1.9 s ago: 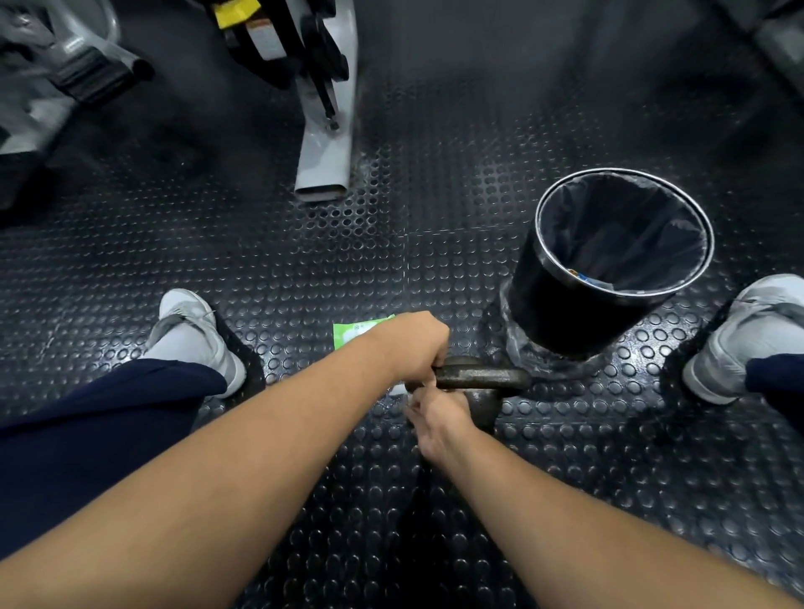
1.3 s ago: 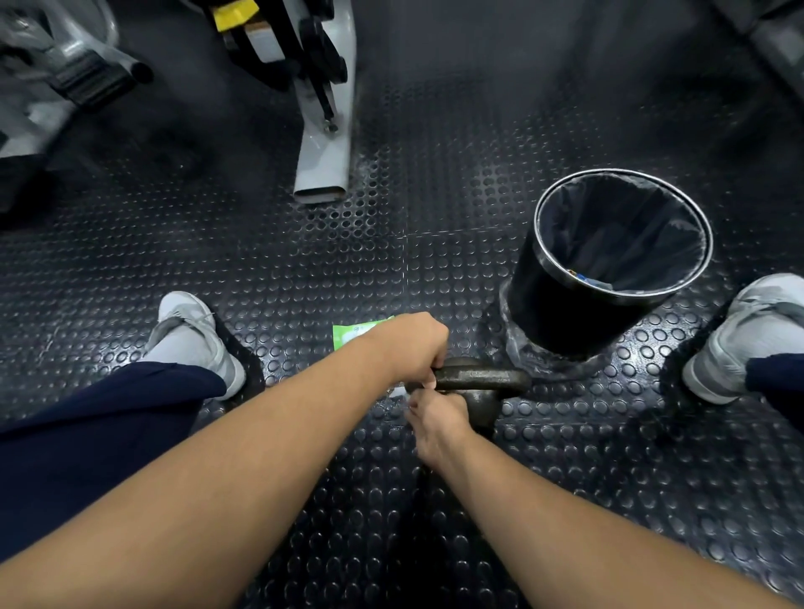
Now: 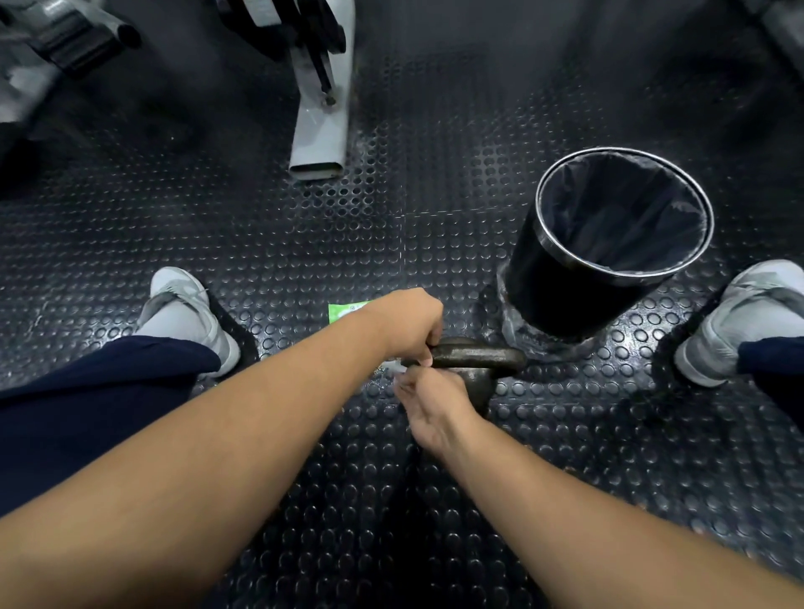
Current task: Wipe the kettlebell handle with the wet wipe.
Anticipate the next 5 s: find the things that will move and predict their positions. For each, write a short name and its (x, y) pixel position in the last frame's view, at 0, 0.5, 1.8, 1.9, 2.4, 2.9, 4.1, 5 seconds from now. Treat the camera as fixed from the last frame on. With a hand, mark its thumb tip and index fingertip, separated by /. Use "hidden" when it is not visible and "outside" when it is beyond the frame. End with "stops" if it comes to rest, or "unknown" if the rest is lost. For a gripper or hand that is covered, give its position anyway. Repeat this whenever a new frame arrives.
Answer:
white wet wipe: (394, 368) (397, 367) (398, 373) (400, 377) (399, 370) (395, 366) (426, 386) (428, 380)
right hand: (397, 384)/(398, 366) (398, 386)/(398, 367) (403, 378)/(407, 369) (404, 381)/(403, 372) (396, 376)/(398, 365) (402, 376)/(403, 363) (428, 383)/(416, 370) (409, 395)/(412, 377)

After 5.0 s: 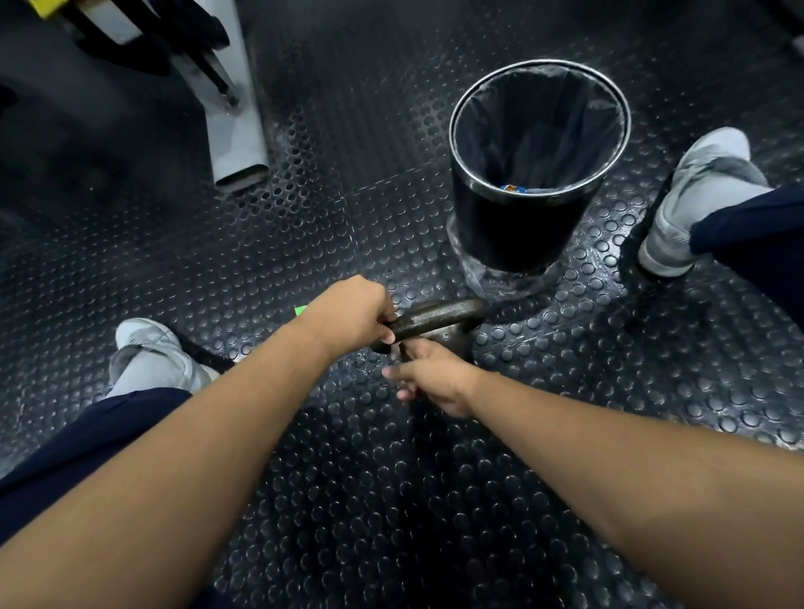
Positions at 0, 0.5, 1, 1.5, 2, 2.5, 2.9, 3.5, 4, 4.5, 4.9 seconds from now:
white wet wipe: (398, 354) (402, 353) (405, 352) (398, 350) (399, 348) (402, 351) (390, 351) (401, 320) (449, 323) (412, 320) (406, 325)
right hand: (383, 374)/(383, 356) (403, 373)/(395, 351) (396, 372)/(386, 351) (393, 369)/(384, 356) (396, 370)/(391, 358) (393, 378)/(381, 355) (387, 362)/(381, 351) (401, 356)/(397, 342) (455, 348)/(446, 325) (422, 352)/(411, 332) (415, 336)/(405, 326)

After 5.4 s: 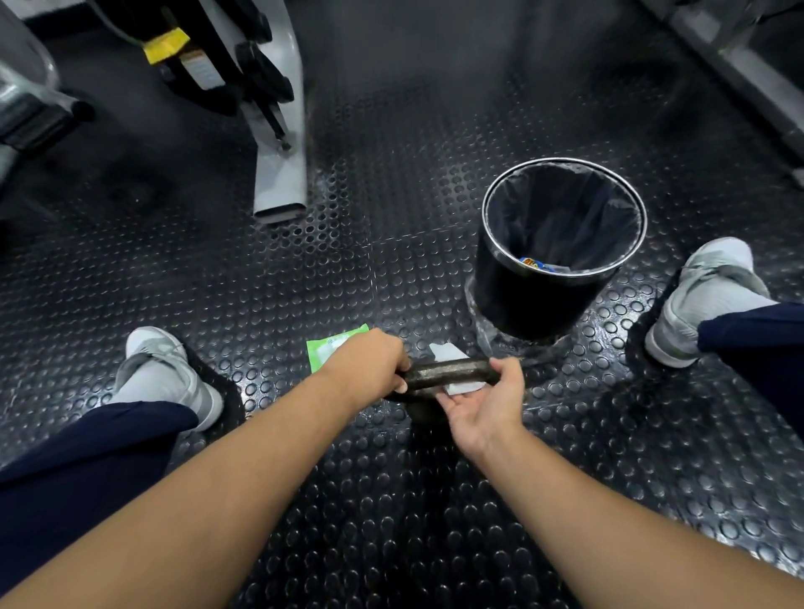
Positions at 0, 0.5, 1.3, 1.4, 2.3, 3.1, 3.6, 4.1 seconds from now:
white wet wipe: (456, 369) (455, 370) (418, 380) (417, 381) (453, 372) (412, 389) (461, 390) (454, 410)
left hand: (400, 383)/(399, 369) (399, 384)/(399, 368) (399, 382)/(400, 371) (399, 382)/(399, 370) (402, 382)/(406, 360) (401, 382)/(404, 362) (410, 384)/(400, 367) (443, 398)/(446, 415)
right hand: (485, 357)/(455, 356) (512, 340)/(465, 349) (456, 348)/(413, 359) (454, 348)/(408, 358) (523, 339)/(463, 351) (461, 343)/(411, 362) (462, 379)/(455, 378) (459, 418)/(459, 406)

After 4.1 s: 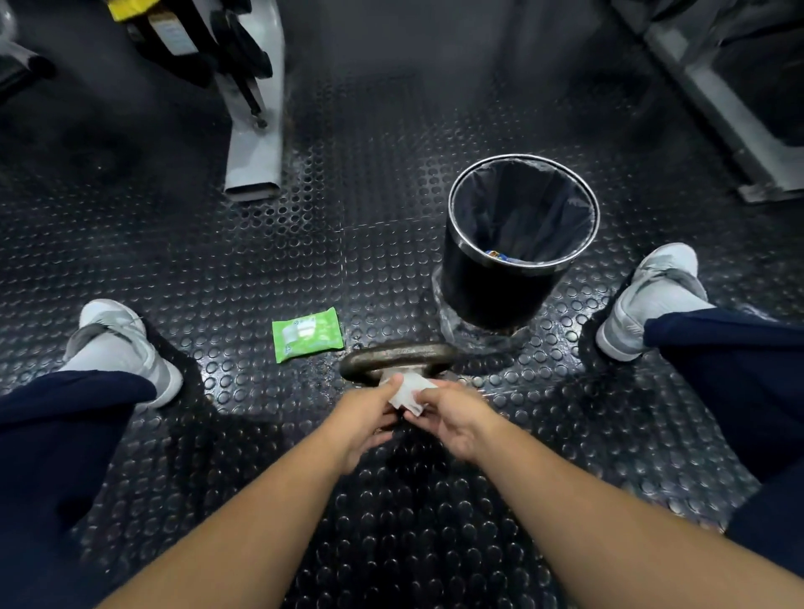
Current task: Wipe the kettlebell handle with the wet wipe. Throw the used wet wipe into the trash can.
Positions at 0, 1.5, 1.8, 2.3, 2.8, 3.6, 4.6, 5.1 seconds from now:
white wet wipe: (411, 390) (437, 378) (424, 355) (429, 379) (433, 379) (424, 352) (433, 375) (441, 343)
left hand: (400, 379)/(403, 395) (455, 410)/(453, 381) (442, 409)/(433, 388) (422, 414)/(424, 392) (422, 426)/(431, 389) (432, 406)/(430, 382) (423, 377)/(436, 378) (442, 346)/(446, 347)
right hand: (415, 398)/(416, 387) (442, 361)/(433, 334) (443, 361)/(434, 334) (444, 362)/(435, 336) (441, 362)/(433, 335) (440, 362)/(432, 334) (443, 359)/(433, 330) (450, 334)/(444, 324)

